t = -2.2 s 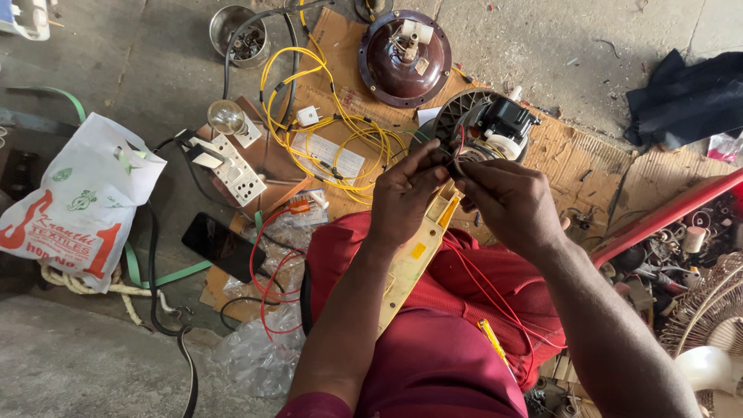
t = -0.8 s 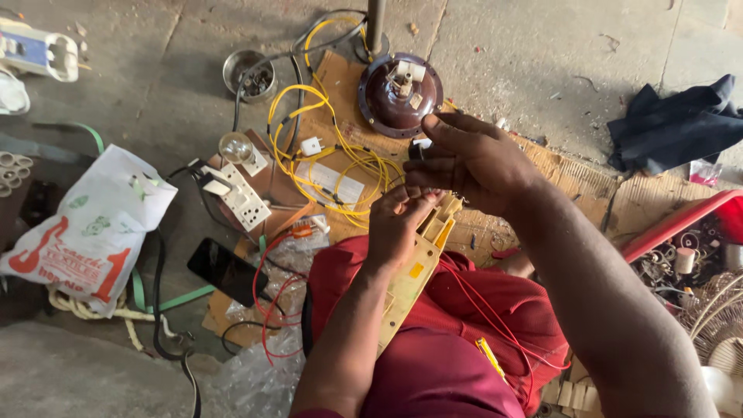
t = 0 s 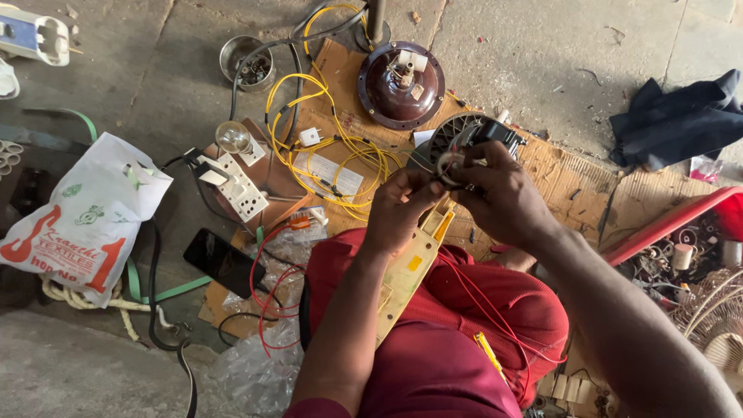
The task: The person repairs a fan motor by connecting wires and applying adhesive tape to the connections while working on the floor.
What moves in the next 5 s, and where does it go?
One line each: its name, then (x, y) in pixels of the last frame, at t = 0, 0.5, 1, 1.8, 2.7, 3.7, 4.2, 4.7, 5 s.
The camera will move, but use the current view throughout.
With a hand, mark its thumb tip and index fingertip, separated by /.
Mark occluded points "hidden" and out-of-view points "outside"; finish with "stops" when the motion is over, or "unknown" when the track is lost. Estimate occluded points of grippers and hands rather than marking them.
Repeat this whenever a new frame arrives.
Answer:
black electrical tape roll: (453, 170) (446, 185) (434, 165) (433, 180) (452, 181) (439, 174) (454, 186) (432, 160) (430, 165)
left hand: (436, 185)/(436, 178) (429, 180)/(434, 173) (412, 173)/(427, 187) (430, 181)/(434, 174) (424, 180)/(430, 172) (416, 171)/(429, 186) (433, 185)/(435, 180) (434, 187)/(442, 188) (411, 167)/(430, 186)
right hand: (456, 195)/(452, 172) (445, 197)/(445, 152) (452, 184)/(450, 165) (435, 183)/(437, 144) (447, 201)/(449, 183) (442, 202)/(439, 179) (449, 207)/(455, 194) (464, 122)/(448, 120) (453, 178)/(457, 170)

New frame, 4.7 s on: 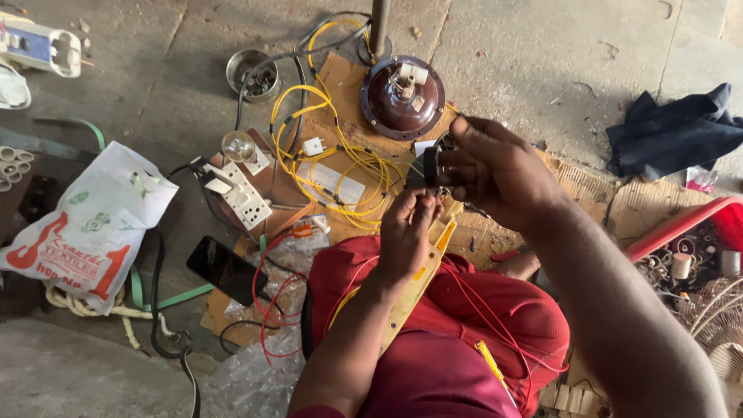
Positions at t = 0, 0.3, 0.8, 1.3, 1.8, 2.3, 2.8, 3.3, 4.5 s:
black electrical tape roll: (432, 166) (429, 172) (421, 170) (449, 183) (441, 191) (437, 186) (448, 192) (448, 200) (455, 182)
left hand: (433, 192)/(441, 194) (411, 174)/(428, 192) (401, 167)/(422, 179) (429, 187)/(429, 182) (429, 189)/(435, 183) (413, 176)/(427, 201) (426, 182)/(429, 199) (428, 190)/(434, 185) (431, 193)/(436, 191)
right hand: (463, 129)/(447, 127) (452, 184)/(455, 177) (444, 210)/(440, 176) (454, 208)/(449, 184) (457, 177)/(460, 152) (442, 206)/(444, 183) (443, 217)/(452, 204) (458, 193)/(461, 181) (481, 164)/(477, 150)

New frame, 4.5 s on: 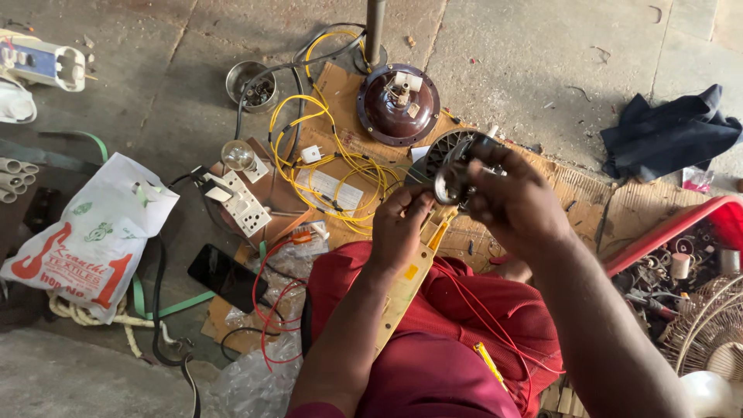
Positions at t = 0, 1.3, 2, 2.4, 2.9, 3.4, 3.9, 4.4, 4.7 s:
black electrical tape roll: (450, 186) (452, 204) hidden hidden (478, 299) (546, 338) (531, 343) stops
thin coloured motor wires: (430, 195) (441, 194) (439, 193) (439, 179) (436, 179) (423, 180) (428, 179) (407, 171) (407, 183)
left hand: (428, 197)/(433, 195) (435, 200)/(437, 192) (432, 196)/(436, 193) (437, 176)/(439, 179) (431, 173)/(436, 183) (417, 182)/(413, 185) (418, 181)/(422, 190) (398, 160)/(398, 163) (387, 177)/(388, 176)
right hand: (474, 167)/(470, 153) (447, 218)/(445, 204) (433, 210)/(430, 191) (441, 189)/(436, 187) (494, 305)/(482, 293) (560, 324)/(552, 315) (512, 334)/(537, 313) (514, 338)/(532, 315) (522, 318)/(531, 303)

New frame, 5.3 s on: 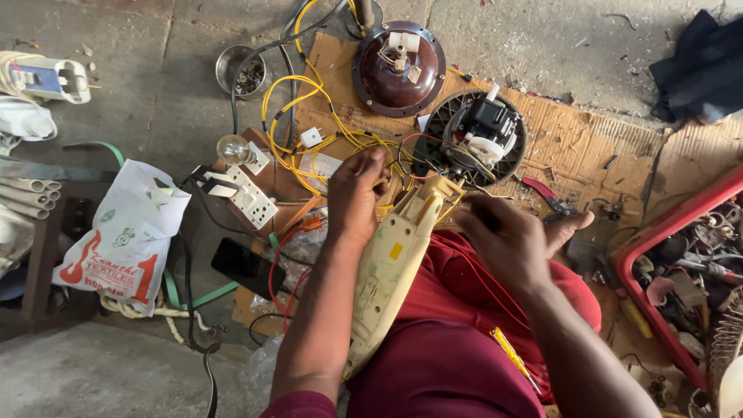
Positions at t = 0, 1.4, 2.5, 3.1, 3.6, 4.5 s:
cream plastic fan base: (383, 279) (394, 267) (450, 220) (442, 233) (397, 320) (397, 320)
fan motor with round cover: (478, 135) (480, 131) (500, 124) (489, 132) (480, 139) (480, 139)
thin coloured motor wires: (406, 157) (433, 170) (450, 172) (449, 175) (448, 178) (468, 188)
left hand: (378, 155)/(381, 155) (414, 145)/(413, 145) (446, 163)/(438, 146) (441, 162)/(428, 145) (412, 155)/(395, 142) (454, 213)/(468, 199)
right hand: (461, 216)/(467, 195) (459, 203)/(460, 189) (459, 188)/(456, 175) (457, 190)/(456, 181) (460, 211)/(458, 202) (493, 196)/(498, 178)

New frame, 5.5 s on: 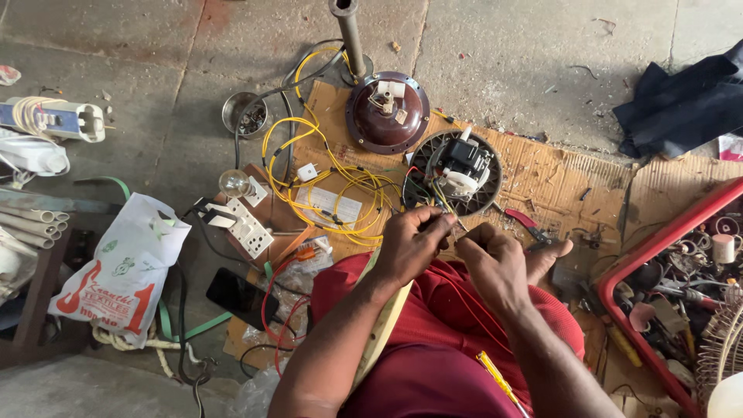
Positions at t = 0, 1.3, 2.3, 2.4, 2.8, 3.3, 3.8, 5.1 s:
thin coloured motor wires: (450, 214) (444, 202) (447, 206) (448, 206) (446, 205) (459, 201) (455, 217) (463, 219)
left hand: (452, 214)/(455, 221) (425, 206)/(429, 204) (444, 201)/(449, 221) (439, 201)/(444, 217) (426, 189)/(437, 202) (446, 222)/(450, 207) (446, 225)/(445, 218) (462, 231)/(468, 234)
right hand: (466, 246)/(464, 250) (471, 204)/(473, 199) (459, 215)/(459, 212) (466, 213)/(466, 212) (482, 214)/(481, 205) (465, 222)/(464, 211) (462, 234)/(457, 233) (472, 241)/(468, 234)

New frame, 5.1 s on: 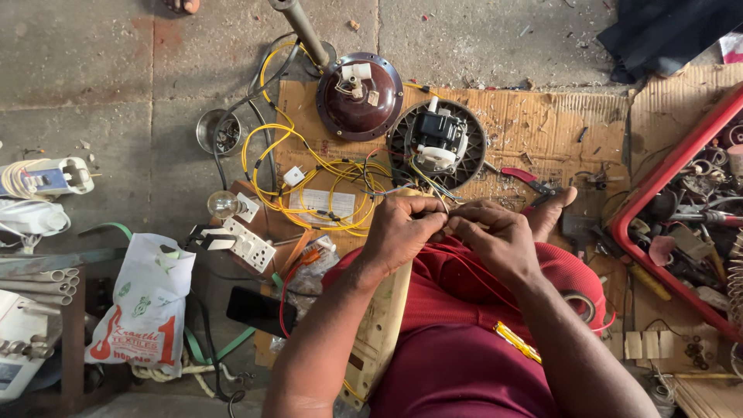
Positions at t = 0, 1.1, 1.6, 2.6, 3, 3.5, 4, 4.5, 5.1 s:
right hand: (456, 222)/(452, 215) (454, 230)/(454, 218) (469, 226)/(468, 216) (456, 228)/(458, 216) (468, 217)/(460, 217) (458, 214)/(451, 217) (461, 216)/(464, 214) stops

